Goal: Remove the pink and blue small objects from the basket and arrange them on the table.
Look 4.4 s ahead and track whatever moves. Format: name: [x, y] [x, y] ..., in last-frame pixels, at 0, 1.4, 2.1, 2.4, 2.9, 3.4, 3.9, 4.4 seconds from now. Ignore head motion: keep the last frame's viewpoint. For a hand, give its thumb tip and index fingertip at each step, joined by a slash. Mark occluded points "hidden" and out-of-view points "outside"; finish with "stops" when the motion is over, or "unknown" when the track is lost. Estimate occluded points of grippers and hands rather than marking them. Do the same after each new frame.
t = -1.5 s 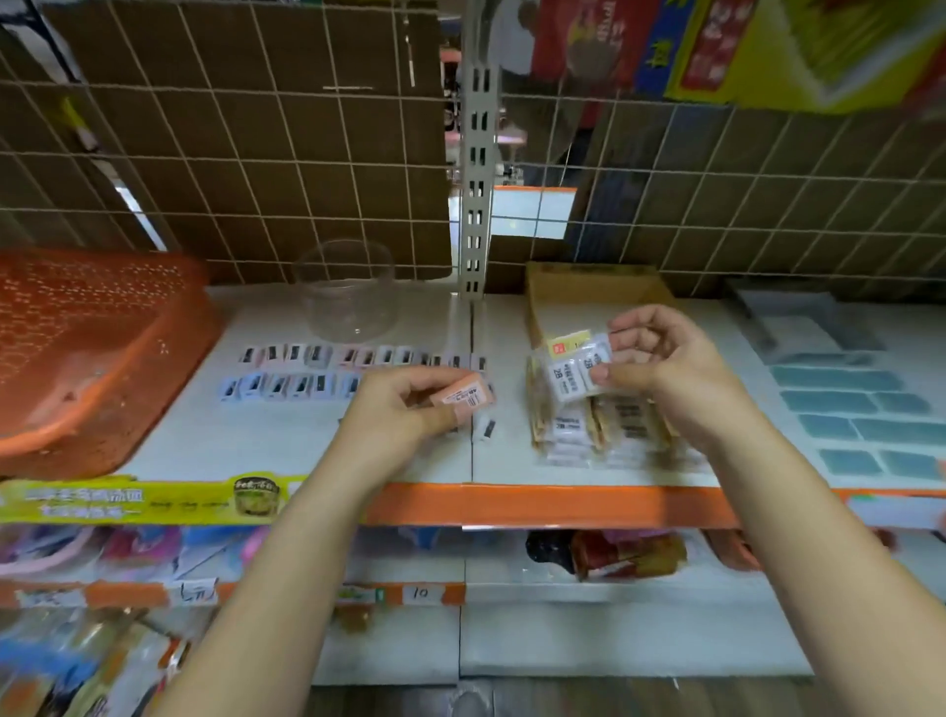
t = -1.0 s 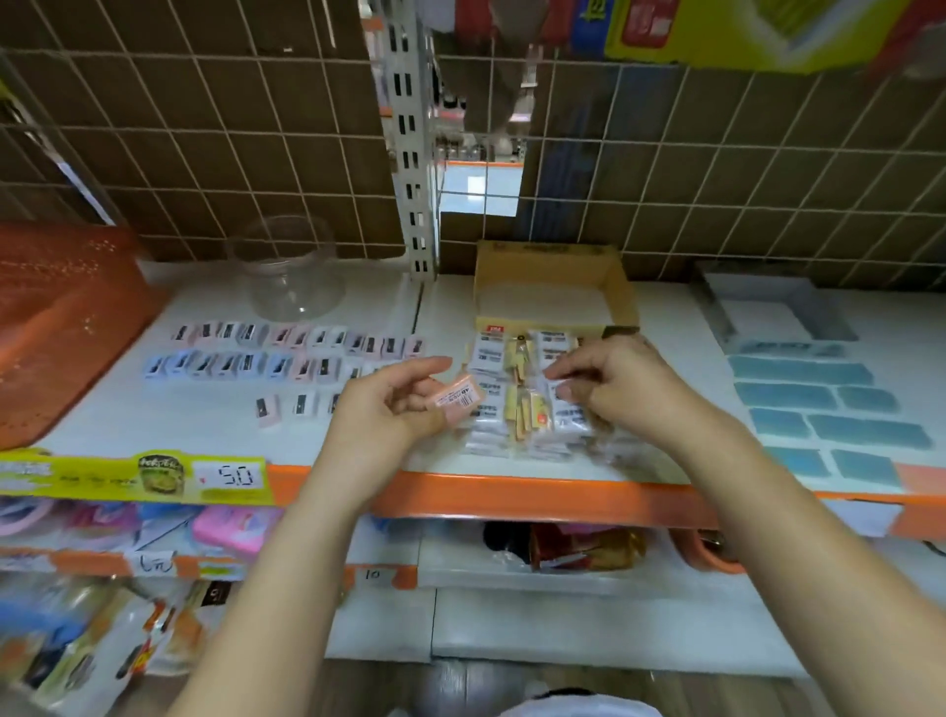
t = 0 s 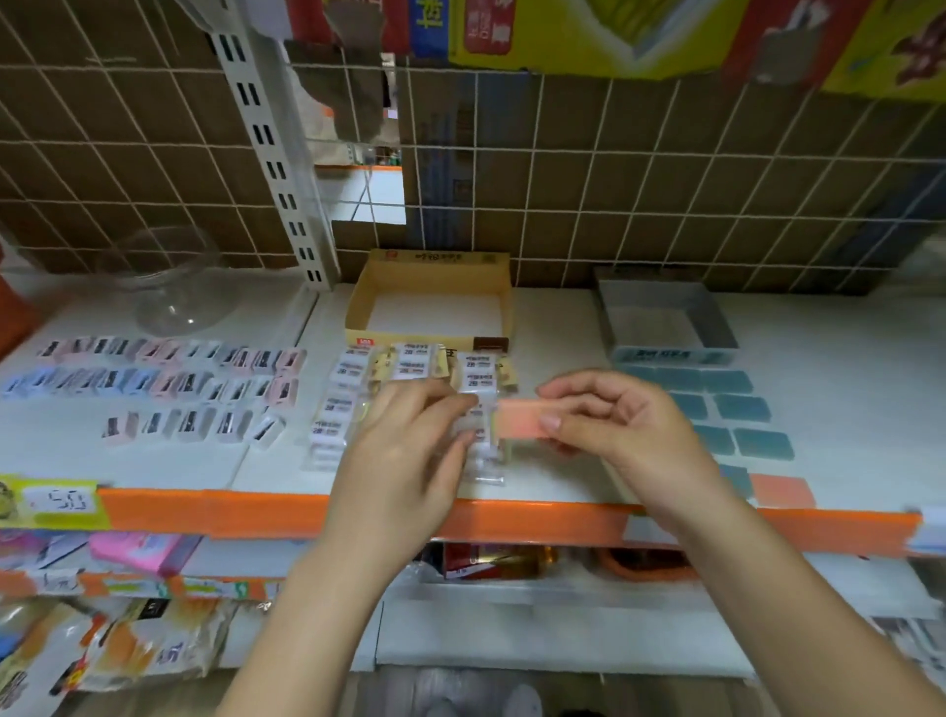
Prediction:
pink eraser: [523, 418] [784, 493] stops
left hand: [463, 428]/[466, 394] [684, 458]/[656, 425] [174, 504]/[168, 465] outside outside outside outside outside
right hand: [539, 424]/[536, 393] [780, 441]/[757, 420] [287, 477]/[284, 445] [76, 469]/[102, 437] outside outside outside outside

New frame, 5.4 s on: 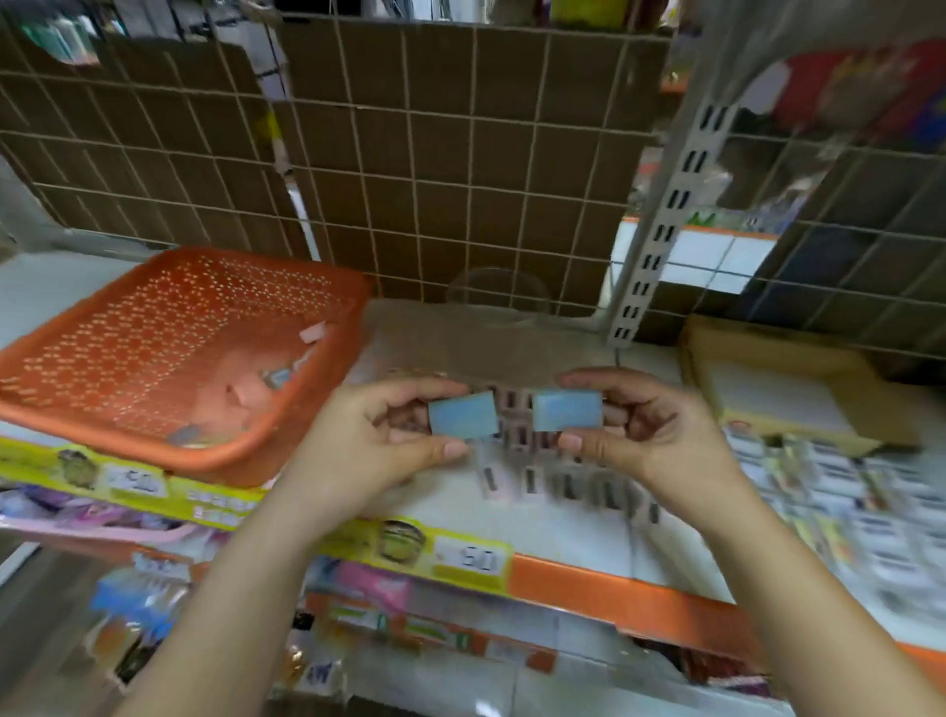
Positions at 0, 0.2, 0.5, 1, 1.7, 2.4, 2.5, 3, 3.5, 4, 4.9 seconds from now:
blue eraser: [464, 415] [587, 448] [725, 526] outside outside outside outside stops
blue eraser: [566, 411] [702, 449] [855, 531] outside outside outside outside stops
left hand: [471, 463]/[478, 400] [584, 489]/[600, 428] [742, 568]/[771, 517] outside outside outside outside outside/[893, 585] [359, 672]/[325, 582] [96, 461]/[86, 421] [193, 440]/[174, 424]
right hand: [565, 448]/[554, 388] [715, 498]/[689, 435] [846, 587]/[873, 506] outside outside outside outside outside [516, 603]/[497, 530] [284, 398]/[282, 363] [279, 390]/[273, 370]

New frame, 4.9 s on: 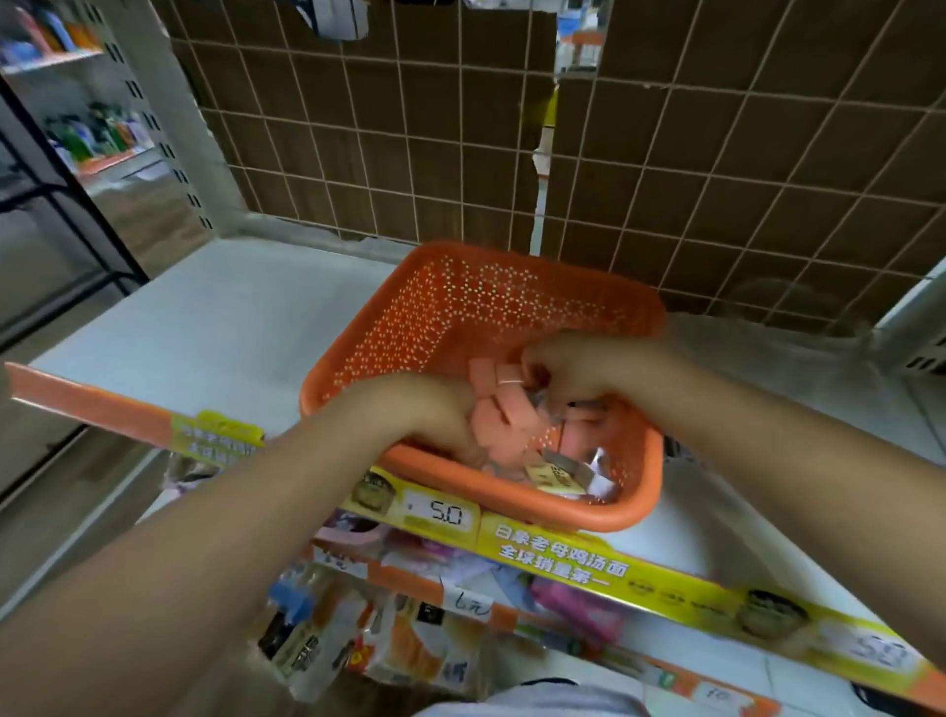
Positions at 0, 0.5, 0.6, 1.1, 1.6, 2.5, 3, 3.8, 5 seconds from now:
blue eraser: hidden [488, 399] [481, 381] [564, 372] outside outside outside outside hidden
blue eraser: hidden [538, 354] [537, 348] [684, 375] outside outside outside outside hidden
left hand: [486, 469]/[457, 448] [480, 416]/[482, 382] [484, 398]/[488, 361] [593, 438]/[566, 352] outside outside outside outside outside
right hand: [554, 415]/[532, 388] [532, 376]/[508, 349] [538, 364]/[517, 339] [664, 432]/[675, 348] outside outside outside outside outside

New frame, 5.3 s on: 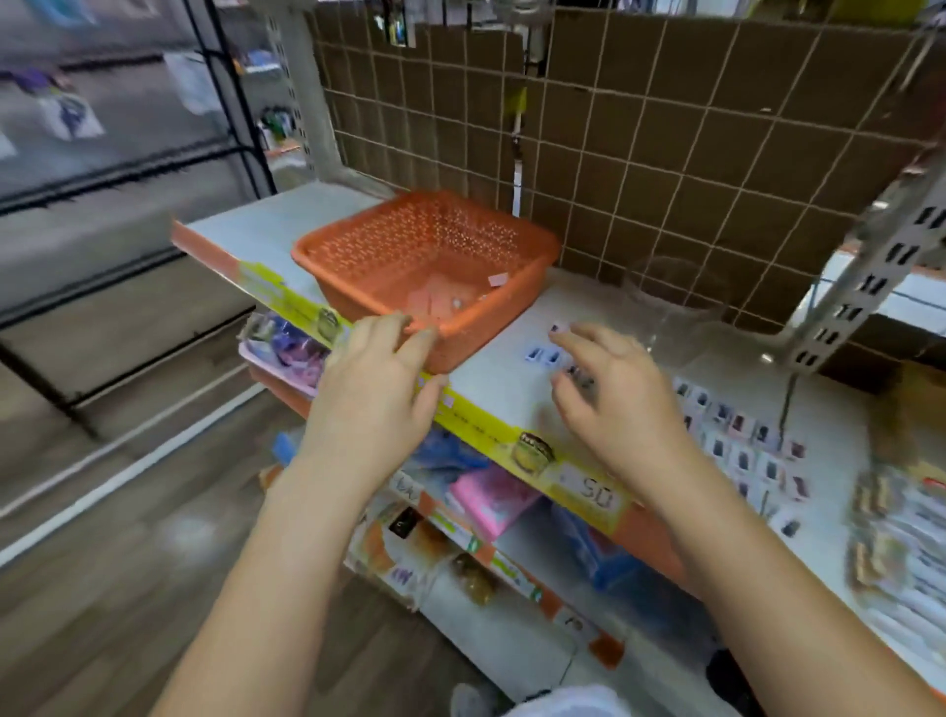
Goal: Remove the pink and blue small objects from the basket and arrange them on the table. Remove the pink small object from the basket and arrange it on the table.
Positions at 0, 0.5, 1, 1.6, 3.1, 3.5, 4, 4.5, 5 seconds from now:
pink eraser: hidden hidden hidden [437, 268] [533, 383] [542, 384] [608, 400] [861, 526] outside
pink pencil sharpener: hidden hidden hidden hidden [593, 427] [617, 429] stops
left hand: [441, 376]/[421, 344] [390, 270]/[388, 244] [433, 285]/[446, 278] [431, 287]/[448, 263] [527, 391]/[561, 363] [536, 391]/[559, 354] [595, 409]/[616, 329] [852, 496]/[893, 451] outside
right hand: [558, 375]/[553, 342] [479, 258]/[477, 245] [481, 286]/[485, 283] [479, 274]/[480, 257] [591, 432]/[586, 396] [613, 432]/[608, 413] [607, 404]/[612, 364] [849, 552]/[860, 500] outside

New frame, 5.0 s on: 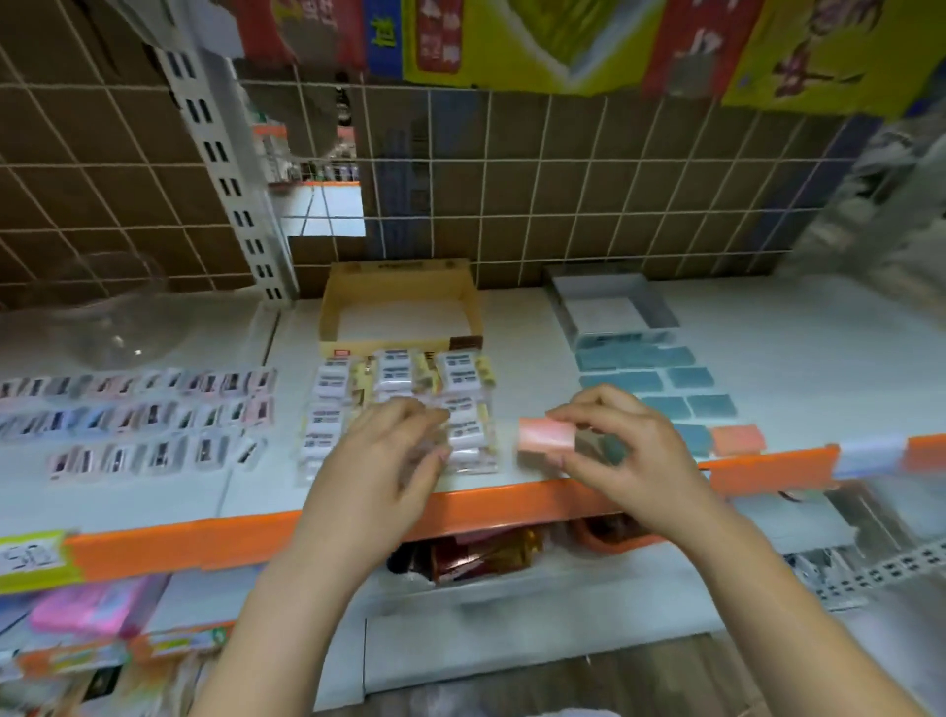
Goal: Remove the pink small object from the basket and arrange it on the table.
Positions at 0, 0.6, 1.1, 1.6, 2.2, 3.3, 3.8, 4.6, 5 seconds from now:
pink eraser: [547, 435] [811, 429] [847, 429] hidden hidden hidden hidden hidden hidden
left hand: [447, 446]/[446, 425] [644, 441]/[624, 423] [717, 447]/[687, 455] [627, 436]/[586, 409] [35, 639]/[32, 579] outside outside outside outside
right hand: [548, 455]/[539, 419] [762, 448]/[745, 418] [765, 446]/[738, 421] [682, 408]/[642, 390] [250, 514]/[238, 478] outside outside outside outside

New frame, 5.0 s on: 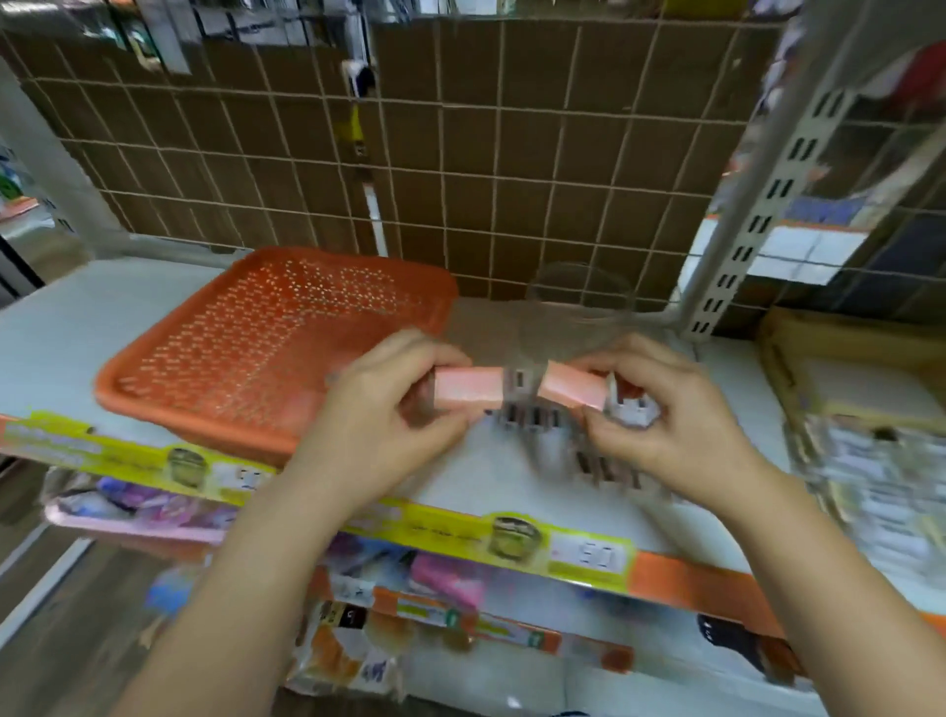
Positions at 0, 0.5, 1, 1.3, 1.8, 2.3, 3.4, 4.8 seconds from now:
pink eraser: [469, 387] [793, 477] outside outside outside outside hidden hidden
pink eraser: [573, 386] [933, 495] outside outside outside outside hidden hidden
left hand: [477, 409]/[471, 373] [834, 505]/[784, 458] outside outside outside outside [484, 615]/[431, 539] [294, 427]/[319, 389]
right hand: [581, 409]/[557, 375] outside/[894, 468] outside outside outside outside [658, 537]/[611, 490] [378, 374]/[370, 365]

